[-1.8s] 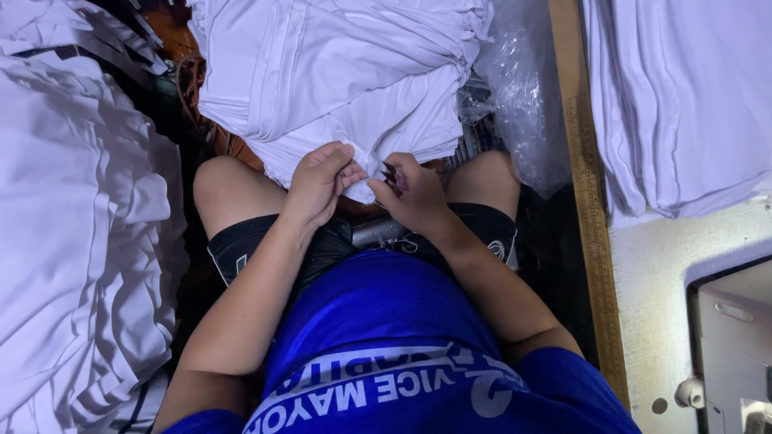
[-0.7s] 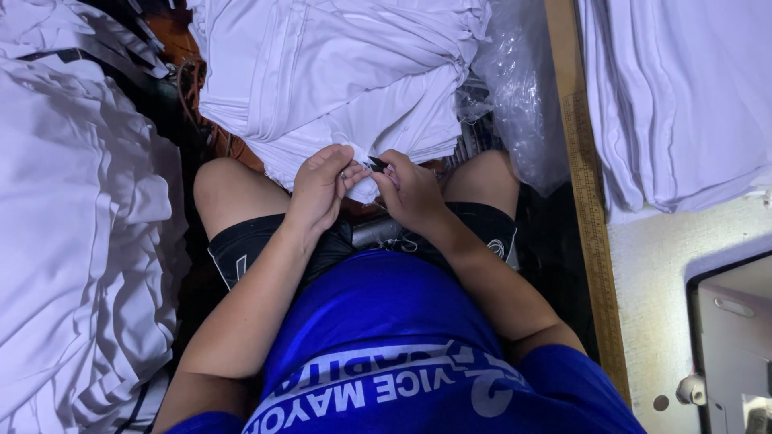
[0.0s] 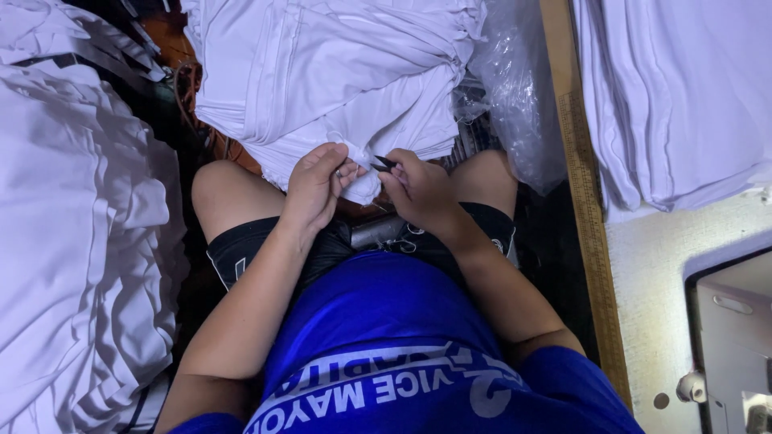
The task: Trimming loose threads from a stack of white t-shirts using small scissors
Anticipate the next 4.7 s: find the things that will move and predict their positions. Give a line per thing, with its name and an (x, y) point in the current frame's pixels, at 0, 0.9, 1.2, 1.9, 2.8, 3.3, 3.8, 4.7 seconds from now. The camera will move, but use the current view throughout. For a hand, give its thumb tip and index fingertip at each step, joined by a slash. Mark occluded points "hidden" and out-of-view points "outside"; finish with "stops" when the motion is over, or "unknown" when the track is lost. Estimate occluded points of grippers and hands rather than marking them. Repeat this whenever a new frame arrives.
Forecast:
small thread snips with pink handle: (390, 168) (376, 155) (395, 148) (402, 156) (388, 187) (399, 147) (406, 143) (390, 147)
white t-shirt: (372, 125) (372, 122) (372, 123) (377, 126) (379, 129) (377, 128) (356, 111) (335, 73)
white t-shirt: hidden hidden hidden hidden hidden hidden (397, 111) (363, 129)
left hand: (345, 149)/(347, 157) (351, 145)/(365, 153) (356, 154)/(359, 149) (362, 155)/(369, 160) (367, 164)/(371, 173) (370, 187)/(374, 194) (361, 134)/(354, 137) (366, 173)/(365, 188)
right hand: (381, 175)/(388, 158) (363, 163)/(369, 155) (378, 149)/(376, 153) (386, 152)/(384, 160) (380, 164)/(376, 188) (387, 157)/(382, 158) (386, 142)/(384, 146) (374, 150)/(371, 153)

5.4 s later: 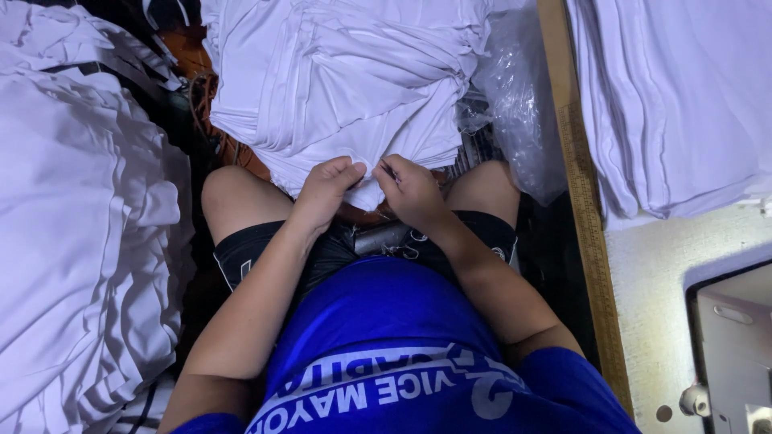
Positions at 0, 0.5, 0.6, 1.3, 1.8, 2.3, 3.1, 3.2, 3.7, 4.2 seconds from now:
left hand: (363, 166)/(363, 179) (355, 156)/(358, 167) (355, 156)/(358, 167) (351, 154)/(356, 160) (354, 159)/(359, 164) (351, 153)/(353, 160) stops
right hand: (379, 171)/(377, 173) (380, 176)/(383, 162) (375, 174)/(377, 163) (378, 179)/(383, 163) (375, 177)/(381, 163) (383, 194)/(386, 178) (380, 184)/(381, 164) (377, 178)/(381, 158) (372, 171)/(378, 158) (376, 171)/(379, 161)

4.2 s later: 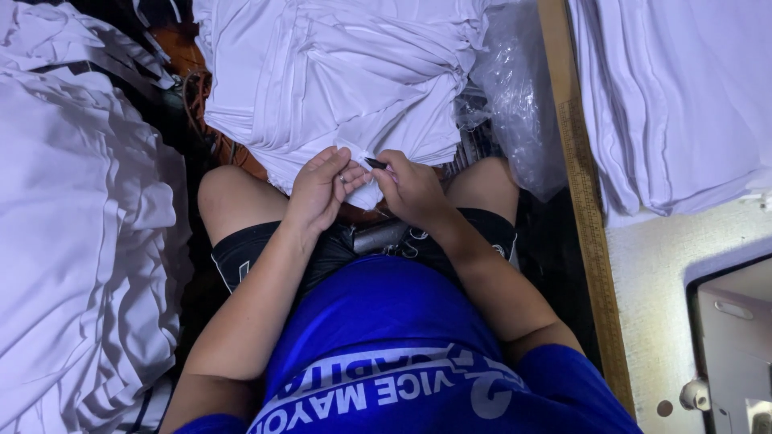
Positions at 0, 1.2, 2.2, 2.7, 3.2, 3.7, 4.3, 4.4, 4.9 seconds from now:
small thread snips with pink handle: (382, 166) (401, 164) (386, 197) (407, 160) (404, 154) (366, 192) (383, 155) (392, 151) (379, 188)
white t-shirt: (374, 130) (374, 133) (376, 135) (375, 136) (375, 135) (325, 99) (343, 86) stops
left hand: (347, 151)/(349, 159) (385, 179)/(367, 176) (362, 174)/(371, 180) (362, 178)/(365, 186) (376, 183)/(364, 156) (286, 86)/(276, 63) (364, 181)/(365, 194) (357, 172)/(355, 190) (361, 175)/(355, 189)
right hand: (375, 171)/(379, 161) (381, 156)/(383, 162) (377, 177)/(369, 201) (393, 157)/(391, 176) (383, 151)/(385, 161) (371, 198)/(374, 195) (372, 166)/(367, 169) (377, 157)/(372, 158) (369, 190)/(366, 184)

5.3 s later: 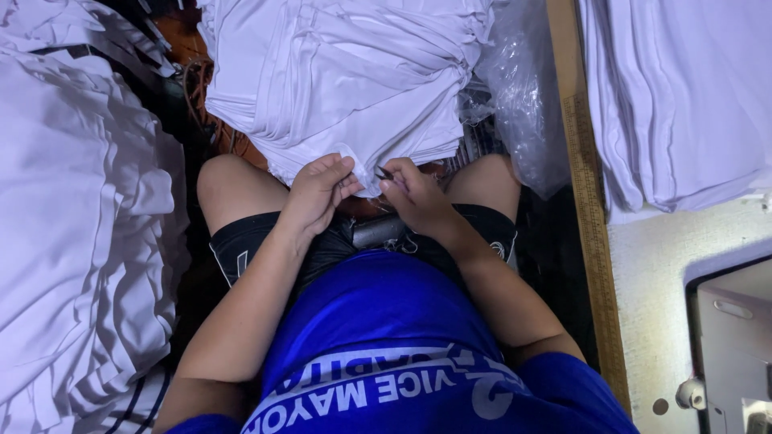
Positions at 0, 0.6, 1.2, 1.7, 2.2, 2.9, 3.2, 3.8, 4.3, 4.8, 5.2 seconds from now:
small thread snips with pink handle: (390, 177) (393, 173) (388, 177) (386, 175) (378, 194) (383, 156) (399, 152) (406, 159) (406, 179) (406, 193) (410, 153)
left hand: (353, 158)/(354, 167) (354, 157)/(355, 166) (349, 153)/(350, 158) (354, 156)/(355, 165) (357, 156)/(358, 164) (365, 175)/(373, 156) (364, 161)/(371, 152) (374, 164)/(378, 167) (368, 156)/(376, 158) (372, 162)/(380, 162) (372, 184)/(368, 222)
right hand: (382, 184)/(384, 174) (383, 172)/(385, 165) (379, 185)/(386, 170) (376, 182)/(381, 167) (374, 201)/(378, 198) (369, 168)/(373, 151) (385, 149)/(380, 160) (389, 152)/(388, 168) (401, 152)/(389, 171) (395, 167)/(389, 185) (393, 153)/(392, 153)

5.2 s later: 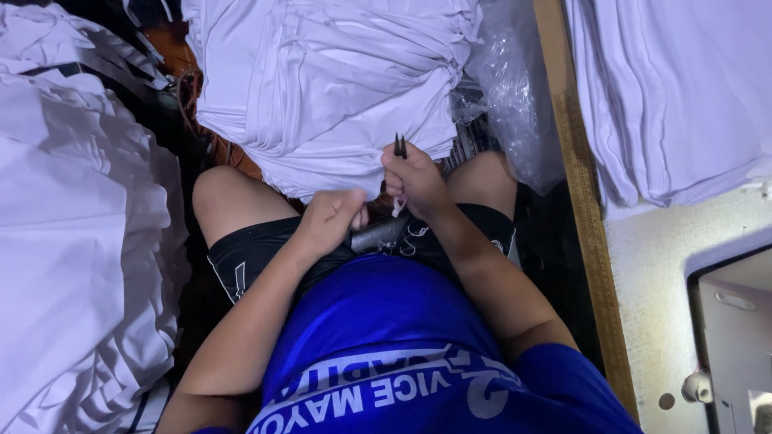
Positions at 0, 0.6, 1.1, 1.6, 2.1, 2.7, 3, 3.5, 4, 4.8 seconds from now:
small thread snips with pink handle: (401, 156) (413, 154) (364, 181) (381, 155) (403, 168) (391, 169) (382, 177) (387, 173) (370, 199) (380, 179)
white t-shirt: (373, 130) (372, 132) (326, 96) (334, 79) stops
left hand: (362, 190)/(360, 228) (372, 168)/(374, 164) (292, 89)/(290, 72) (374, 184)/(368, 194) (356, 161)/(354, 173) (348, 160)/(344, 171) (349, 160)/(345, 171) (344, 157)/(341, 165) stops
right hand: (383, 156)/(382, 157) (395, 150)/(395, 156) (369, 182)/(371, 181) (370, 163)/(365, 164) (386, 169)/(385, 170) (388, 168)/(384, 169) (373, 185)/(376, 170) (369, 182)/(382, 166) (362, 207)/(365, 194) (371, 184)/(376, 166)

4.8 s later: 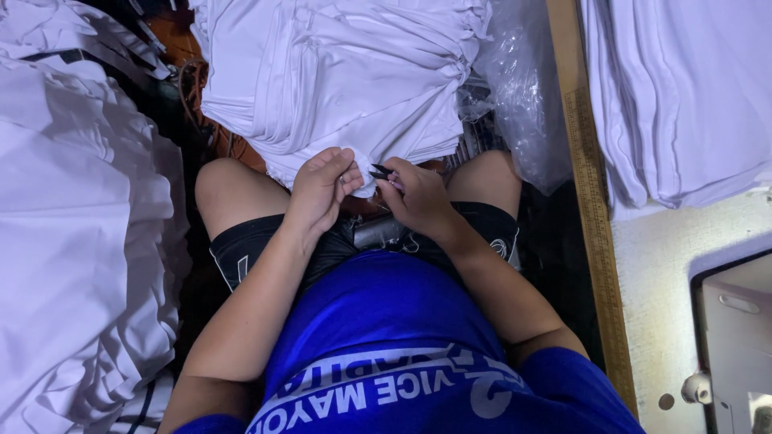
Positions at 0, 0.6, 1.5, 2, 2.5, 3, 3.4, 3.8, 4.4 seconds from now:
small thread snips with pink handle: (387, 177) (387, 176) (381, 163) (405, 162) (409, 166) (408, 167) (403, 198) (400, 199) (415, 161)
left hand: (351, 151)/(350, 161) (354, 153)/(352, 164) (365, 161)/(373, 163) (384, 182)/(369, 176) (368, 169)/(377, 167) (375, 174)/(381, 174) (372, 174)/(379, 179) (375, 179)/(380, 186) (381, 206)/(359, 226)
right hand: (378, 182)/(384, 164) (378, 181)/(382, 163) (370, 165)/(372, 164) (381, 160)/(382, 167) (389, 164)/(388, 175) (388, 165)/(387, 176) (392, 174)/(382, 187) (391, 178)/(385, 192) (394, 161)/(396, 166)

